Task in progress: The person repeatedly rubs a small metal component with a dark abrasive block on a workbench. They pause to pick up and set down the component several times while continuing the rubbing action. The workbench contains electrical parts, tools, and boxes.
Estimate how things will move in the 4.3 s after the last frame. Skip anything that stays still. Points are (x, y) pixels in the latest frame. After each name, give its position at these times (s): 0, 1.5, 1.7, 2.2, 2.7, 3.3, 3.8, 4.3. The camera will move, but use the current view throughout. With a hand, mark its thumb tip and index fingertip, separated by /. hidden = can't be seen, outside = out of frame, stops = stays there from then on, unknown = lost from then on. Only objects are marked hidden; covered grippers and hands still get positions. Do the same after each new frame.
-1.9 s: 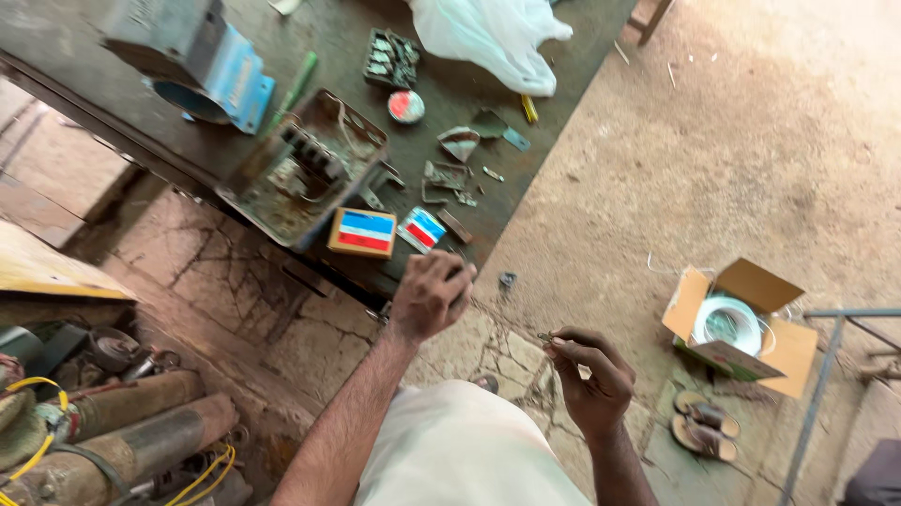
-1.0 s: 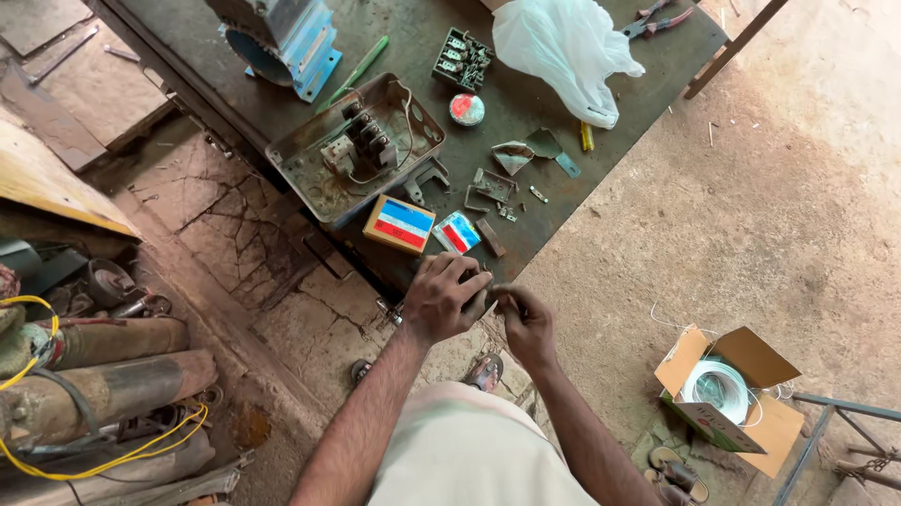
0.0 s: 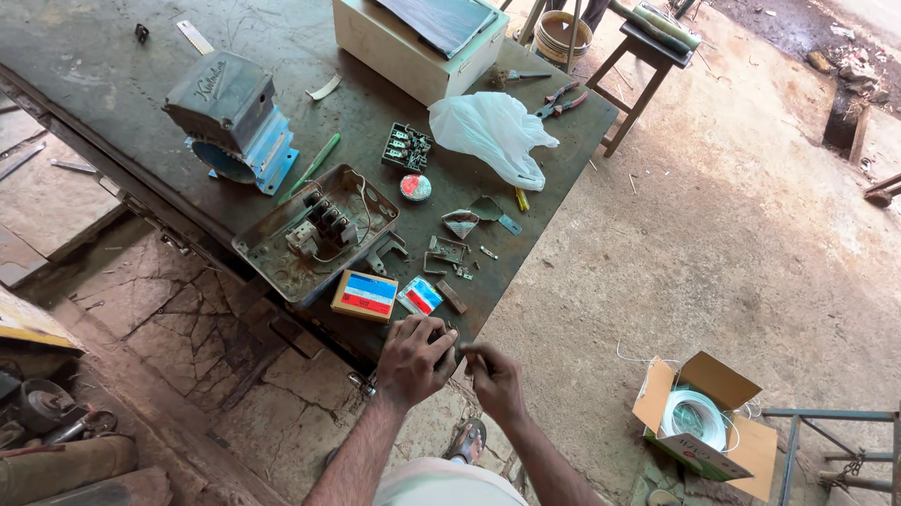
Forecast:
small metal contact strip: (459, 349) (468, 337) (469, 337) (470, 340) (479, 338) (491, 340) (527, 343) (531, 353)
left hand: (451, 349)/(453, 332) (459, 345)/(457, 330) (461, 346)/(459, 331) (463, 345)/(461, 330) (467, 346)/(467, 331) (480, 345)/(474, 337) (510, 347)/(503, 336) (513, 356)/(506, 340)
right hand: (470, 350)/(459, 342) (482, 347)/(471, 341) (482, 346)/(471, 338) (483, 349)/(472, 342) (490, 346)/(480, 339) (504, 350)/(495, 343) (539, 352)/(530, 347) (540, 360)/(531, 354)

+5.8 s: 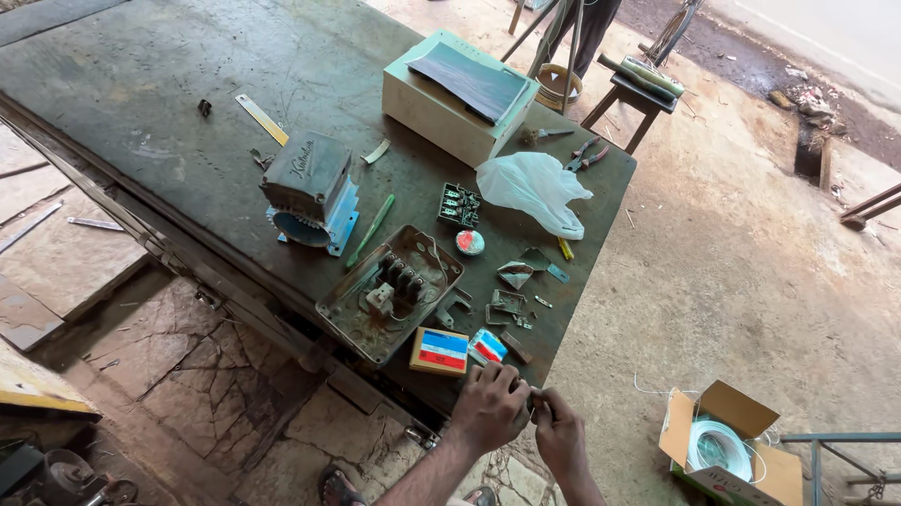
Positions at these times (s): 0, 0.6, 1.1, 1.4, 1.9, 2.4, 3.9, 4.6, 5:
small metal contact strip: (534, 391) (539, 396) (536, 401) (533, 397) (527, 402) stops

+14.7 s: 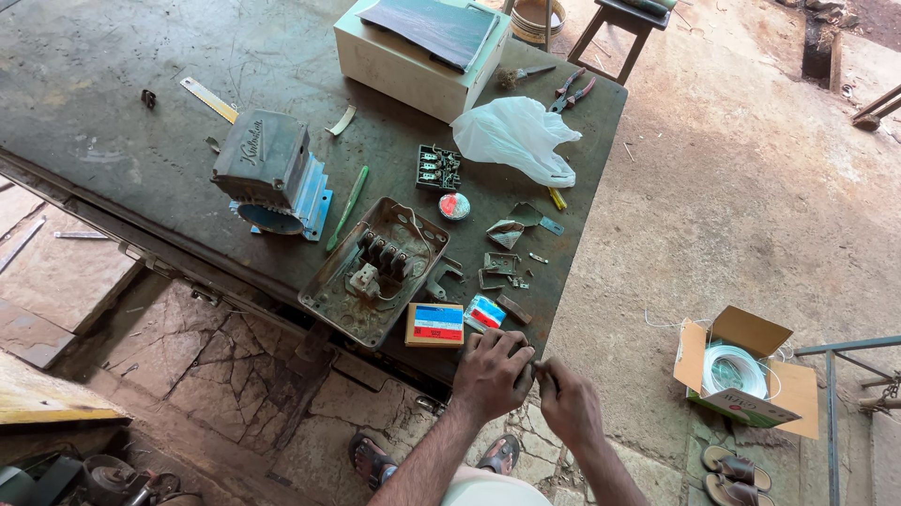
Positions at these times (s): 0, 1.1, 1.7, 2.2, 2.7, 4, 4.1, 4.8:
small metal contact strip: (535, 364) (521, 383) (557, 389) (574, 386) (516, 386) (526, 364) (522, 375) (532, 377)
left hand: (526, 366)/(527, 351) (512, 377)/(514, 357) (502, 377)/(503, 355) (489, 377)/(490, 356) (498, 379)/(501, 356) (507, 366)/(508, 350) stops
right hand: (544, 370)/(541, 373) (527, 384)/(522, 383) (556, 401)/(558, 390) (577, 398)/(581, 395) (521, 385)/(522, 381) (528, 366)/(544, 361) (527, 371)/(544, 366) (538, 378)/(530, 372)

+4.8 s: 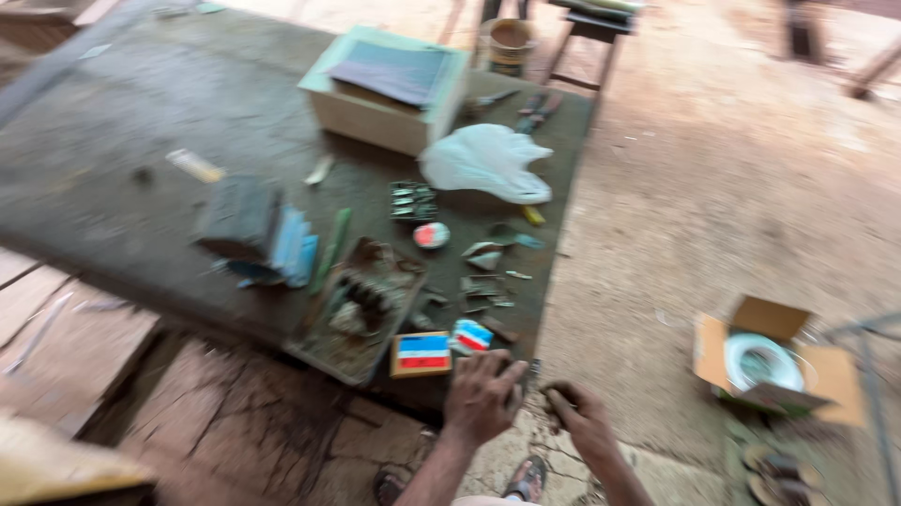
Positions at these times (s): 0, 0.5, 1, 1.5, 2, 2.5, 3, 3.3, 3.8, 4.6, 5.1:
small metal contact strip: (545, 394) (537, 387) (535, 385) (553, 380) (506, 394) (509, 391) (507, 403) (506, 401) (515, 384) (534, 408) (540, 411)
left hand: (512, 387)/(515, 364) (496, 387)/(497, 364) (485, 391)/(492, 367) (491, 392)/(498, 368) (497, 396)/(500, 375) (499, 400)/(500, 379) (498, 399)/(500, 377) (499, 399)/(500, 377) (502, 401)/(503, 379) (489, 401)/(493, 377) (486, 401)/(492, 377)
right hand: (550, 393)/(542, 389) (562, 395)/(548, 396) (542, 390)/(536, 386) (560, 390)/(554, 384) (512, 403)/(511, 394) (524, 414)/(511, 394) (524, 411)/(509, 395) (523, 411)/(509, 397) (531, 416)/(517, 393) (551, 420)/(539, 407) (551, 426)/(541, 412)

